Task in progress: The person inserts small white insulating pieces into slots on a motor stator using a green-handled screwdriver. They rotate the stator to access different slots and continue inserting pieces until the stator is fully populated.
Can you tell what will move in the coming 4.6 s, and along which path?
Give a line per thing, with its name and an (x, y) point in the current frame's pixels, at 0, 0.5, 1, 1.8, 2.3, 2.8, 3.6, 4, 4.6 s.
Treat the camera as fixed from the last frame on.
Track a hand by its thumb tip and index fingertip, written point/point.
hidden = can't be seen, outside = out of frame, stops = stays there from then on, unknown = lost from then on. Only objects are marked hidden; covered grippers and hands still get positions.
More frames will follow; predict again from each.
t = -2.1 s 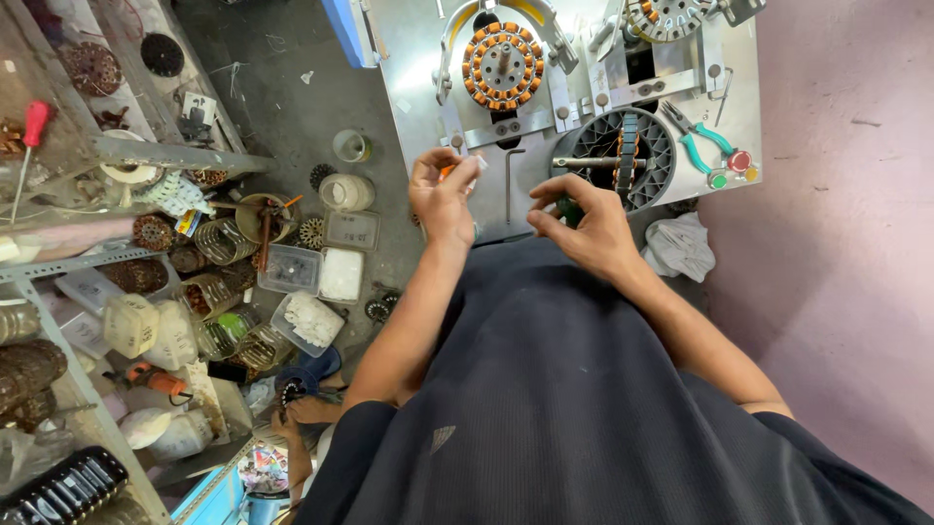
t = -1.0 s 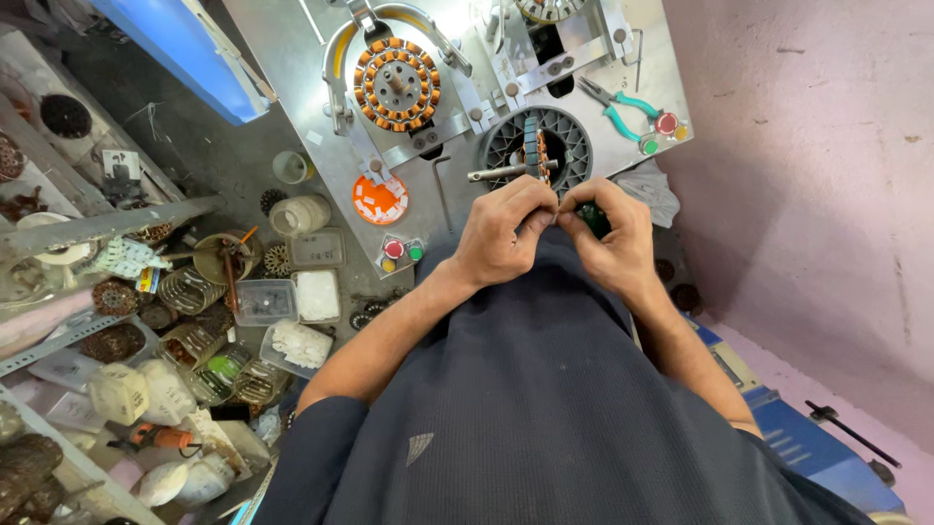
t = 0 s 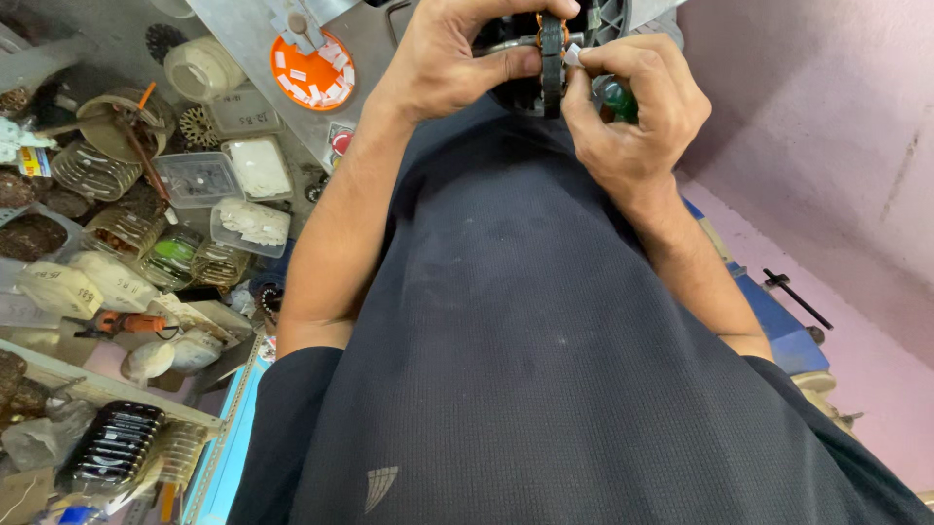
copper-wound motor stator with shaft: (552, 61) (552, 59) (546, 55) (521, 68) (522, 73) (542, 59) (574, 37) (573, 46) (590, 44)
green-handled screwdriver: (616, 98) (604, 103) (599, 88) (629, 14) (621, 38) (666, 7) (668, 105) (642, 112) (706, 34)
left hand: (544, 65)/(562, 5) (542, 59)/(559, 6) (542, 43)/(558, 6) (541, 77)/(564, 7) (529, 66)/(554, 15) unknown
right hand: (577, 61)/(590, 56) (576, 59)/(581, 52) (577, 62)/(575, 59) (554, 60)/(574, 31) (570, 65)/(581, 31) (626, 18)/outside (616, 77)/(739, 104) (602, 79)/(677, 119) (650, 28)/(795, 6)

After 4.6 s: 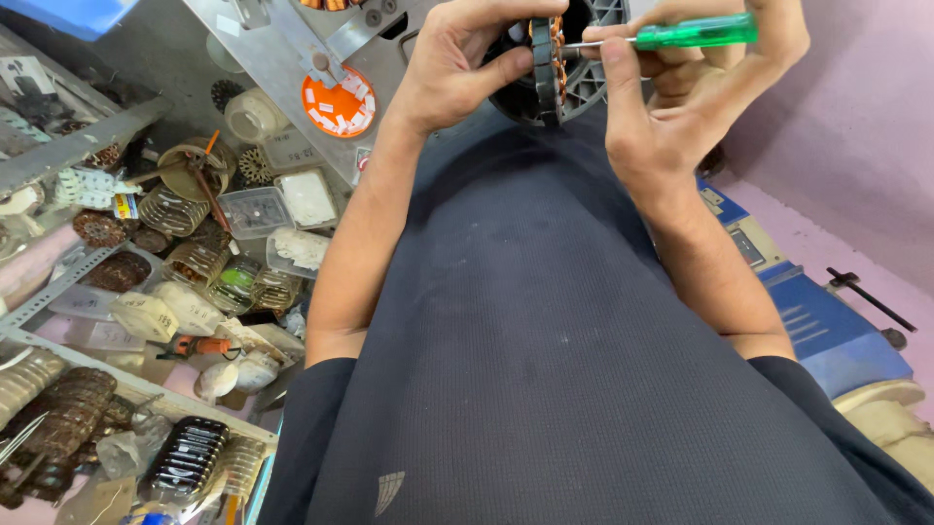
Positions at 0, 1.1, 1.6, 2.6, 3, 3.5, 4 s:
copper-wound motor stator with shaft: (547, 61) (491, 82) (491, 82) (491, 82) (491, 82) (491, 82) (472, 80)
green-handled screwdriver: (668, 36) outside (706, 6) (414, 198) (491, 134) (578, 99) (573, 98)
small white insulating piece: hidden hidden hidden (379, 225) (429, 135) (516, 75) (517, 66)
left hand: (537, 60)/(554, 6) (357, 115)/(344, 110) (346, 104)/(336, 91) (370, 223)/(360, 210) (422, 140)/(417, 130) (474, 80)/(466, 51) (499, 87)/(506, 33)
right hand: (620, 38)/outside (684, 19)/outside (672, 16)/outside (391, 246)/(374, 203) (452, 140)/(445, 130) (527, 80)/(535, 59) (527, 71)/(531, 62)

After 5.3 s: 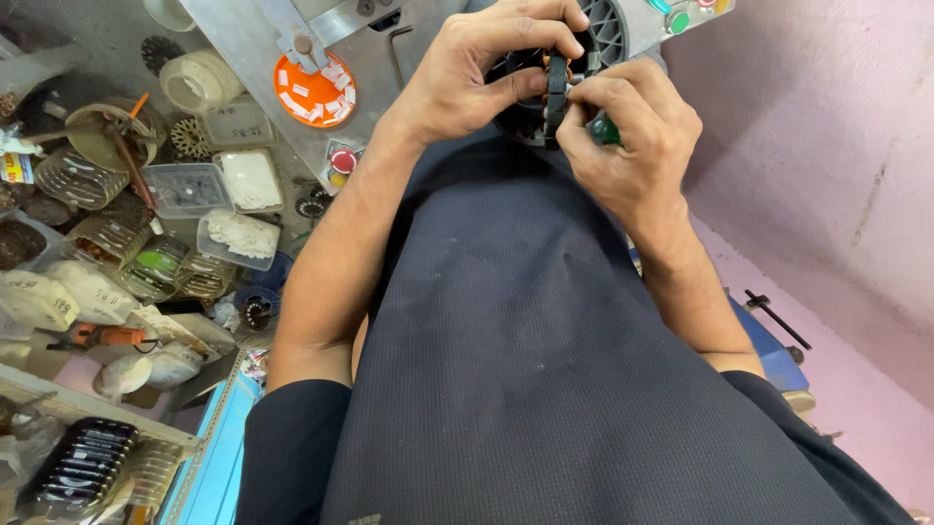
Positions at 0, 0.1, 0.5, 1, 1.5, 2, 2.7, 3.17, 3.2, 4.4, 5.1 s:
copper-wound motor stator with shaft: (556, 90) (556, 90) (552, 94) (550, 91) (553, 95) (553, 91) (550, 93) (558, 97) (559, 96) (622, 51) (610, 37)
green-handled screwdriver: (604, 130) (603, 125) (605, 132) (605, 134) (614, 115) (605, 129) (644, 94) (645, 65) (647, 64) outside outside
left hand: (552, 84)/(569, 50) (553, 85)/(568, 50) (552, 93)/(566, 53) (549, 91)/(565, 51) (551, 93)/(568, 54) (550, 92)/(566, 52) (542, 100)/(569, 50) (545, 112)/(570, 41) (545, 111)/(571, 42) (603, 105)/outside (626, 110)/outside
right hand: (577, 98)/(579, 90) (582, 97)/(580, 94) (576, 98)/(579, 93) (575, 96)/(579, 92) (581, 94)/(587, 95) (576, 98)/(577, 96) (583, 108)/(583, 85) (575, 93)/(590, 72) (575, 92)/(591, 71) outside outside

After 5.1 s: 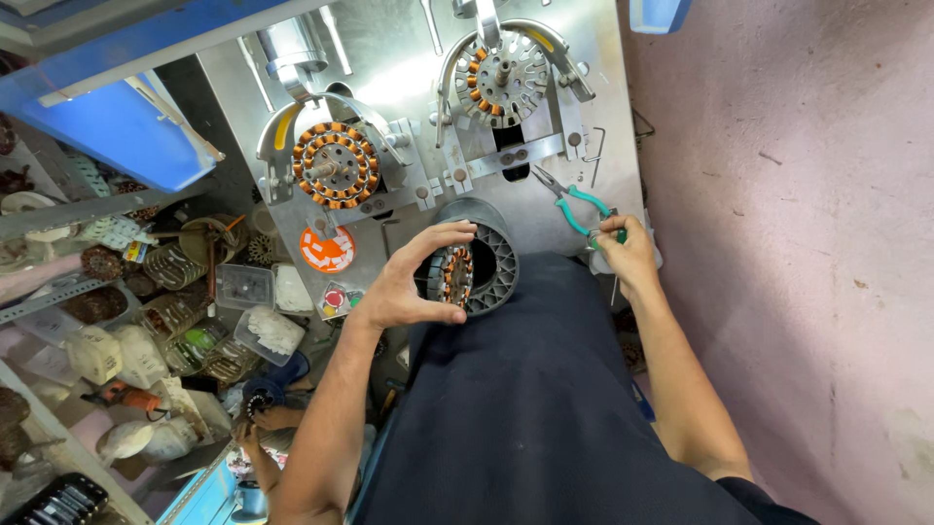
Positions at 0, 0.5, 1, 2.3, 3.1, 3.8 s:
copper-wound motor stator with shaft: (452, 277) (447, 278) (465, 274) (471, 285) (473, 278) (482, 263)
green-handled screwdriver: (614, 232) (615, 257) (486, 355) (506, 306) (548, 346) (518, 327)
left hand: (468, 321)/(473, 235) (447, 334)/(427, 246) (432, 319)/(440, 256) (443, 291)/(457, 271) (384, 276)/(377, 268) (329, 246)/(322, 241)
right hand: (600, 234)/(604, 225) (619, 253)/(643, 249) (472, 328)/(509, 361) (490, 298)/(527, 301) (528, 319)/(560, 353) (505, 333)/(535, 319)

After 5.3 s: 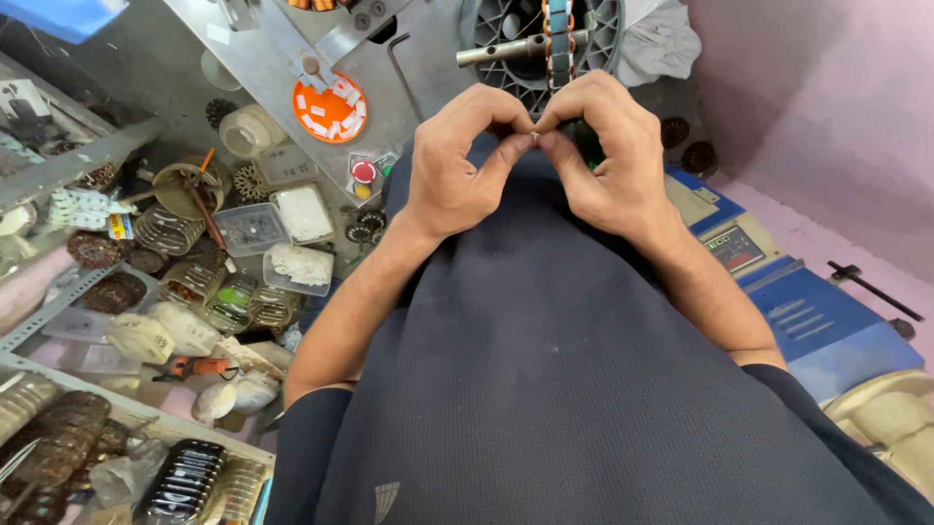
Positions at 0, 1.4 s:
copper-wound motor stator with shaft: (559, 39) (547, 73)
green-handled screwdriver: (588, 143) (603, 42)
left hand: (523, 136)/(520, 123) (528, 61)/(553, 5)
right hand: (545, 132)/(552, 125) (568, 65)/(576, 63)

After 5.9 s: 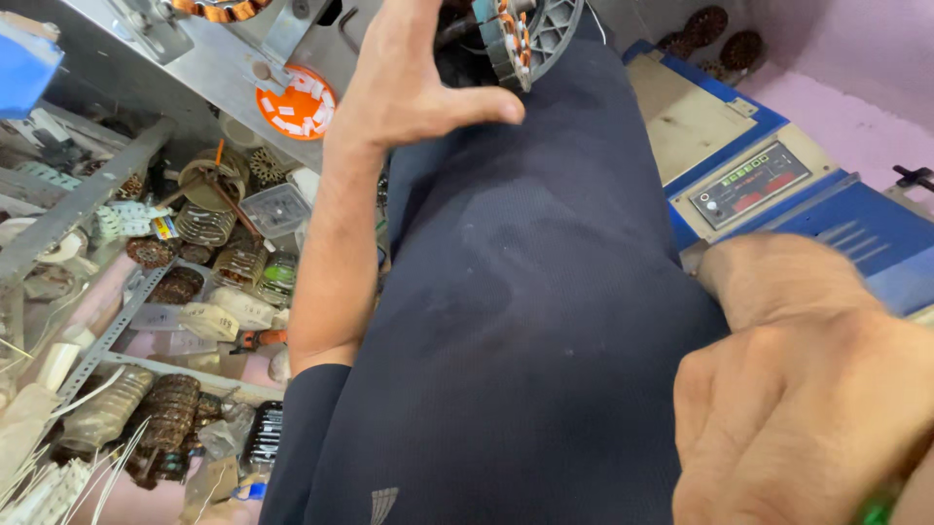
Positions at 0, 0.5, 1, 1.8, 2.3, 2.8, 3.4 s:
copper-wound motor stator with shaft: hidden (500, 51) (517, 60) (514, 61) (516, 67) (519, 66) (520, 77)
green-handled screwdriver: (877, 513) (609, 68) (605, 86) (600, 71) (596, 62) (591, 51) (600, 6)
right hand: (683, 260)/(673, 261) (540, 67)/(547, 46) (554, 66)/(555, 58) (557, 70)/(539, 64) (545, 65)/(547, 68) (547, 63)/(547, 56) (535, 69)/(541, 51)

